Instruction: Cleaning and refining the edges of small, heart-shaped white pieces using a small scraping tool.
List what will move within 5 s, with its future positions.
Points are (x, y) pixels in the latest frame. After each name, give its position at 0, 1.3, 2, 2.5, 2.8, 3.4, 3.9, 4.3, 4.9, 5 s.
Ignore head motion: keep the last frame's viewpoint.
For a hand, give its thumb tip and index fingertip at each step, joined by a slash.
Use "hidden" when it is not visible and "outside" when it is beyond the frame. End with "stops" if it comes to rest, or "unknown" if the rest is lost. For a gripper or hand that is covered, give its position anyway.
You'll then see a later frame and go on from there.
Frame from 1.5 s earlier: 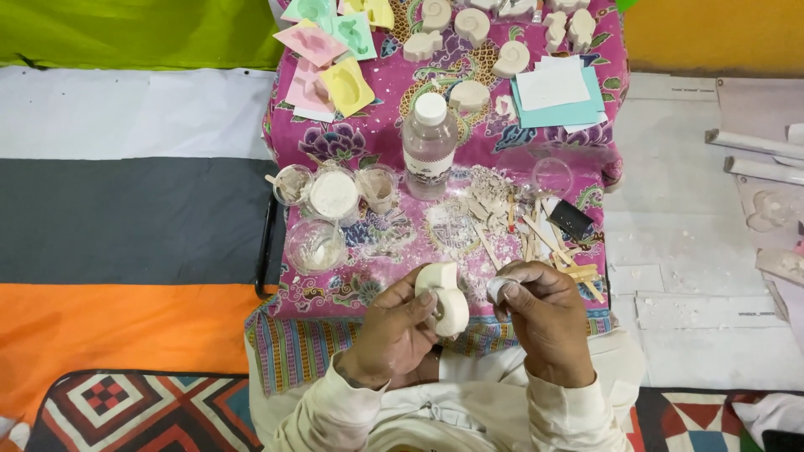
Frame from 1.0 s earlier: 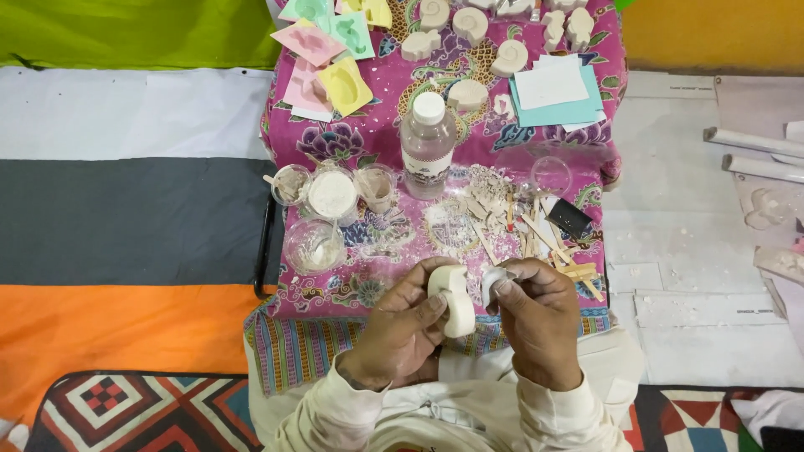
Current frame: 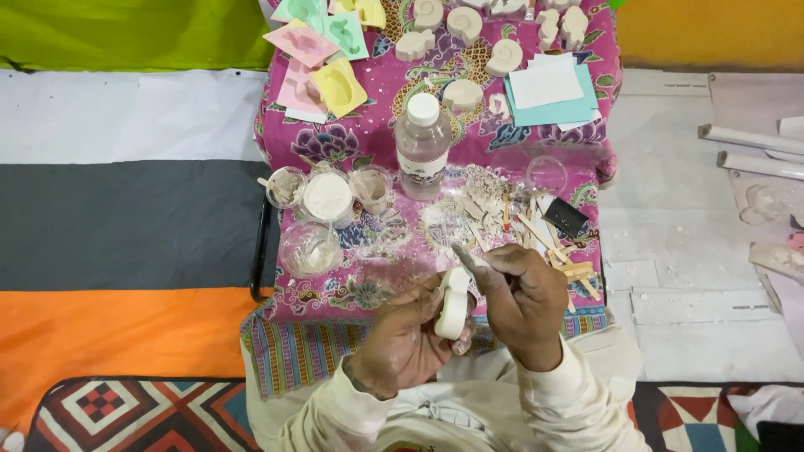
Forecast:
white spiral shell plaster piece: (452, 304) (453, 310) (453, 308) (450, 321) (450, 320) (444, 319) (445, 316) (447, 315) (441, 308) (441, 307)
folded grey sandpaper piece: (467, 260) (464, 273) (485, 257) (460, 287) (459, 277) (449, 285) (454, 283) (457, 286) (478, 297) (474, 299)
left hand: (436, 294)/(463, 277) (441, 297)/(465, 282) (440, 296)/(478, 291) (423, 273)/(473, 296) (434, 282)/(464, 300) (405, 271)/(460, 296) (404, 273)/(462, 285) (410, 275)/(463, 290) (398, 279)/(459, 282) (398, 278)/(457, 282)
right hand: (480, 268)/(486, 264) (476, 280)/(490, 280) (495, 260)/(500, 260) (476, 291)/(474, 282) (471, 290)/(474, 282) (461, 294)/(464, 284) (465, 297)/(472, 288) (464, 297)/(473, 290) (490, 303)/(492, 294) (486, 303)/(491, 295)

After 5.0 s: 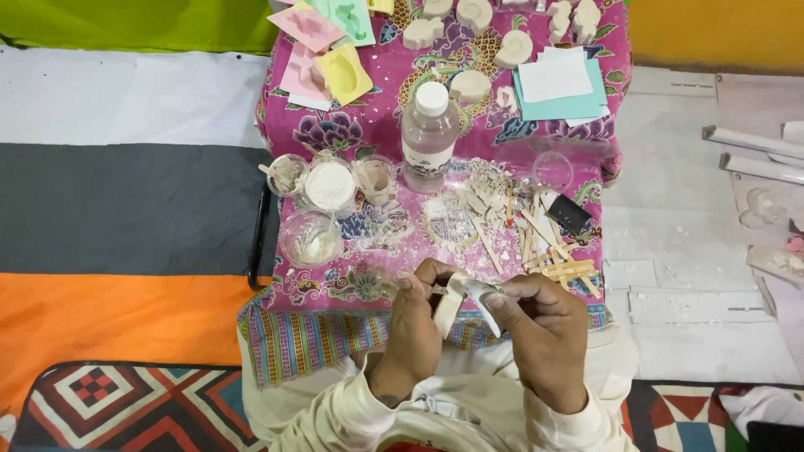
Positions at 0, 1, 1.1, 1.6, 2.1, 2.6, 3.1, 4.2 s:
white spiral shell plaster piece: (448, 306) (448, 297) (450, 299) (475, 299) (470, 297) (472, 299) (469, 310) (457, 308)
folded grey sandpaper piece: (481, 299) (476, 345) (498, 324) (504, 284) (492, 292) (495, 286) (506, 279) (492, 273)
left hand: (406, 276)/(465, 281) (399, 257)/(470, 277) (416, 264)/(474, 265) (479, 318)/(482, 257) (475, 319)/(478, 262) (474, 317)/(479, 262) (446, 296)/(481, 264) (416, 300)/(476, 273)
right hand: (493, 303)/(498, 295) (486, 348)/(488, 336) (505, 319)/(502, 309) (514, 279)/(520, 285) (501, 287)/(503, 297) (503, 286)/(508, 290) (515, 284)/(514, 267) (505, 279)/(512, 281)

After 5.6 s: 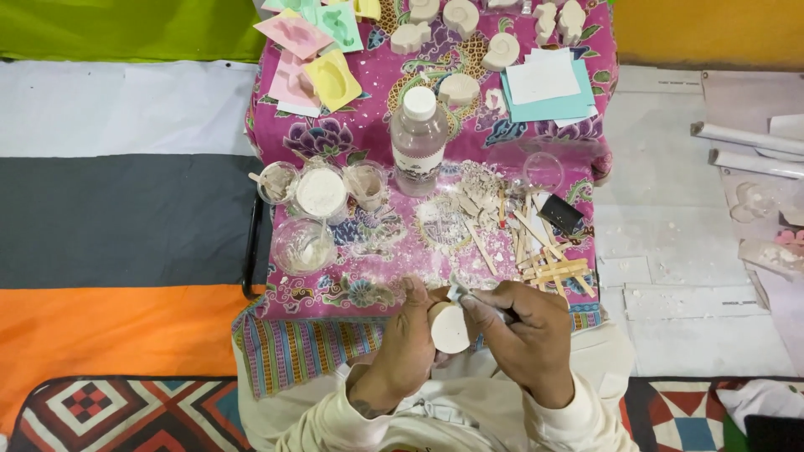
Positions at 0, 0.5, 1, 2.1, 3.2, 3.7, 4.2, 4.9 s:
white spiral shell plaster piece: (450, 325) (461, 323) (462, 310) (447, 288) (446, 272) (446, 274) (446, 277) (462, 288)
folded grey sandpaper piece: (461, 293) (511, 268) (483, 311) (504, 268) (464, 269) (452, 242) (442, 261) (513, 231)
left hand: (408, 281)/(458, 332) (414, 284)/(478, 300) (471, 335)/(481, 279) (413, 272)/(453, 254) (425, 283)/(440, 234) (421, 274)/(444, 238) (428, 279)/(447, 246) (433, 292)/(454, 253)
right hand: (468, 304)/(472, 302) (511, 272)/(515, 270) (491, 304)/(499, 307) (507, 261)/(516, 258) (478, 297)/(471, 276) (466, 278)/(461, 252) (464, 287)/(464, 237) (514, 244)/(535, 191)

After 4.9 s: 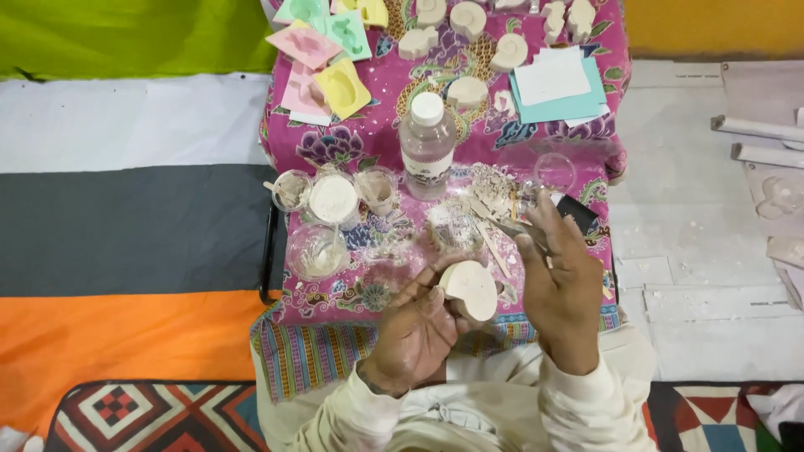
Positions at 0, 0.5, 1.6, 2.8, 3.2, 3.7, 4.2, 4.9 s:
white spiral shell plaster piece: (469, 289) (454, 276) (469, 291) (472, 286) (464, 296) (434, 274) (415, 285) (430, 287)
folded grey sandpaper piece: (518, 231) (505, 270) (514, 256) (457, 299) (476, 252) (495, 268) (492, 275) (440, 259)
left hand: (439, 293)/(461, 254) (431, 293)/(446, 244) (468, 332)/(453, 255) (465, 328)/(466, 270) (459, 325)/(463, 270) (418, 267)/(424, 238) (394, 243)/(450, 248) (413, 262)/(434, 258)
right hand: (520, 244)/(539, 191) (493, 276)/(495, 256) (517, 272)/(510, 247) (485, 327)/(464, 325) (508, 283)/(484, 264) (504, 277)/(497, 263) (505, 287)/(506, 272) (453, 294)/(446, 269)

